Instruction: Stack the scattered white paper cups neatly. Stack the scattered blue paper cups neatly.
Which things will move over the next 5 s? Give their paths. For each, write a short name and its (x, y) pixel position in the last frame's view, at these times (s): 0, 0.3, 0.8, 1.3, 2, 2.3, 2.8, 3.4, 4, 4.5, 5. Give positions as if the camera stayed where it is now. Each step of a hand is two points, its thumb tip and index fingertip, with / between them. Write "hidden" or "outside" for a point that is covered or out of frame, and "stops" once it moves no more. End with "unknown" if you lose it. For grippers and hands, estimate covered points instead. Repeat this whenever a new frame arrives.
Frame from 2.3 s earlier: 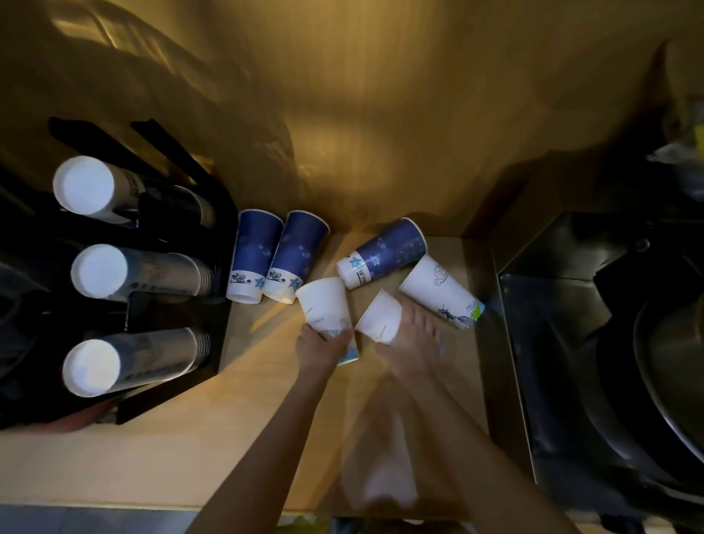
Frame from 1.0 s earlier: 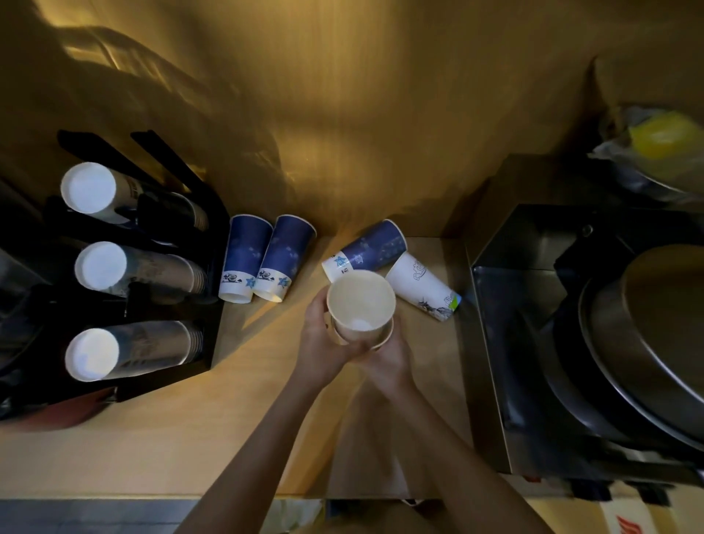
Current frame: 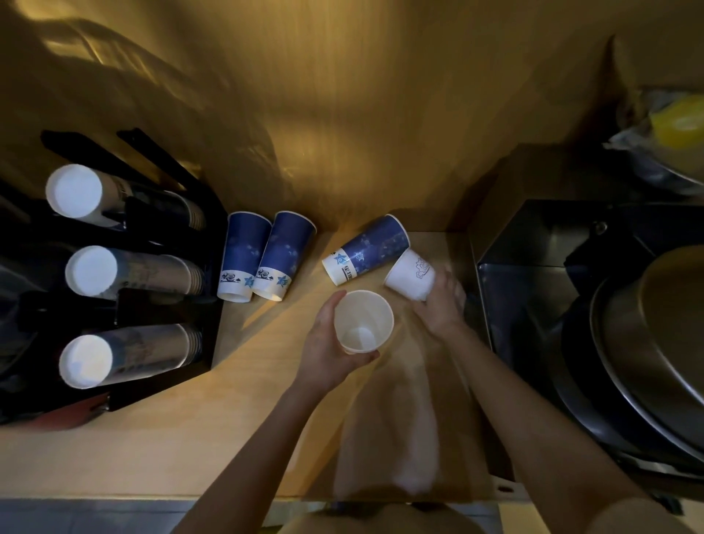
white paper cup with light blue base: (363, 322) (363, 321) (352, 339) hidden hidden hidden hidden hidden hidden hidden hidden
white paper cup with green mark: (417, 277) (416, 280) (369, 308) (369, 316) (448, 289) stops
dark blue paper cup: (243, 257) (243, 257) (243, 257) (243, 257) (243, 257) (243, 257) (243, 257) (251, 238) (251, 254) (226, 204) (298, 266)
dark blue paper cup: (284, 254) (284, 254) (284, 254) (284, 254) (284, 254) (284, 254) (284, 254) (285, 244) (305, 264) (310, 283) (299, 295)
left hand: (379, 353)/(343, 288) (381, 355)/(345, 288) (386, 353)/(342, 290) (389, 349)/(352, 292) (443, 322)/(430, 261) (426, 320)/(412, 262) (271, 257)/(259, 236) (261, 258)/(228, 235) (263, 275)/(221, 246) (272, 250)/(211, 208) (316, 296)/(249, 234)
right hand: (415, 301)/(439, 264) (402, 299)/(444, 267) (343, 351)/(389, 286) (354, 341)/(389, 286) (428, 309)/(469, 268) (439, 292)/(471, 268) (334, 241)/(351, 217) (259, 255)/(301, 244) (285, 300)/(312, 256) (292, 317)/(316, 277) (305, 280)/(306, 273)

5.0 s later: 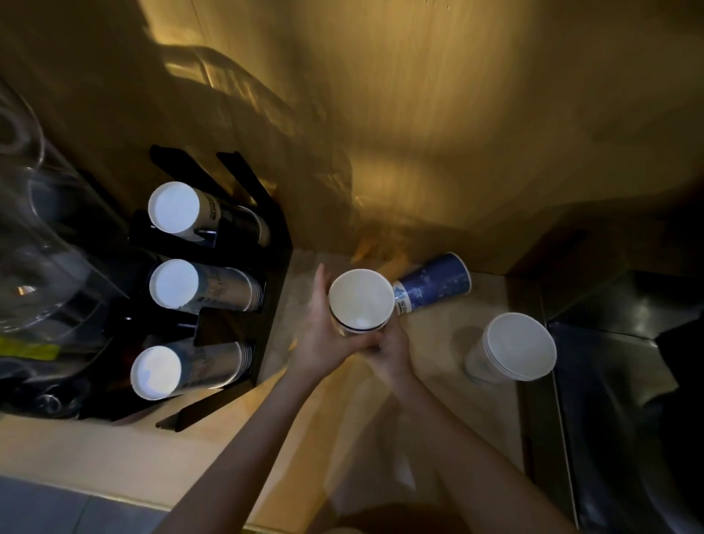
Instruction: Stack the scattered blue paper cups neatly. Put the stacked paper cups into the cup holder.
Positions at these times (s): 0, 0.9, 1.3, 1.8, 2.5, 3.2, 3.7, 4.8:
dark blue paper cup: (361, 299) (361, 305) (362, 304) (343, 312) hidden hidden hidden hidden
dark blue paper cup: (360, 330) (360, 334) (361, 331) (356, 332) (360, 335) (310, 237) (229, 171) (135, 146)
dark blue paper cup: (432, 283) (430, 282) (434, 263) (380, 270) (360, 302) (358, 301) (225, 294) hidden
left hand: (382, 337)/(321, 262) (379, 341)/(347, 279) (381, 338)/(349, 277) (385, 341)/(351, 280) (384, 336)/(353, 282) (351, 327)/(354, 245) (172, 305)/(195, 239) (71, 108)/outside
right hand: (365, 314)/(365, 305) (421, 269)/(422, 289) (445, 259)/(427, 267) (363, 308)/(399, 266) (353, 334)/(382, 275) (386, 244)/(330, 308) (215, 251)/(239, 189) (136, 220)/(167, 133)

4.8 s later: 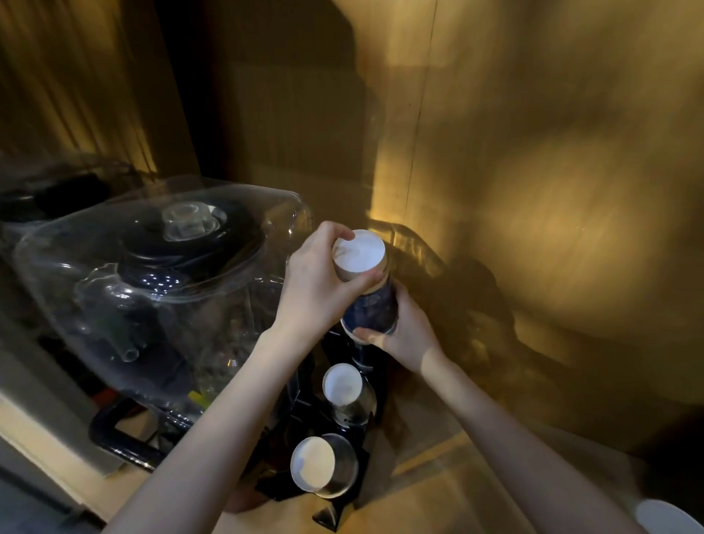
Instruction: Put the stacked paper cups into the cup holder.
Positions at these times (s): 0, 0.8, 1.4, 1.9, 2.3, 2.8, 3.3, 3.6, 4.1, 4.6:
white paper cup with green mark: (668, 520) (668, 520) (668, 520) (668, 520) outside (571, 439) (438, 450) (322, 456) (307, 458) (317, 460)
dark blue paper cup: (365, 284) (368, 312) (365, 326) stops
left hand: (379, 271)/(350, 235) (380, 322)/(356, 286) (487, 376)/(475, 353) outside/(628, 496) outside (594, 482)/(567, 472) outside/(398, 442) outside/(314, 404) (310, 487)/(298, 411) (319, 483)/(310, 421)
right hand: (350, 332)/(378, 276) (379, 330)/(382, 294) (485, 384)/(480, 351) outside outside (640, 506)/(625, 482) (412, 528)/(438, 456) (297, 529)/(338, 446) (313, 488)/(331, 429) (320, 476)/(332, 428)

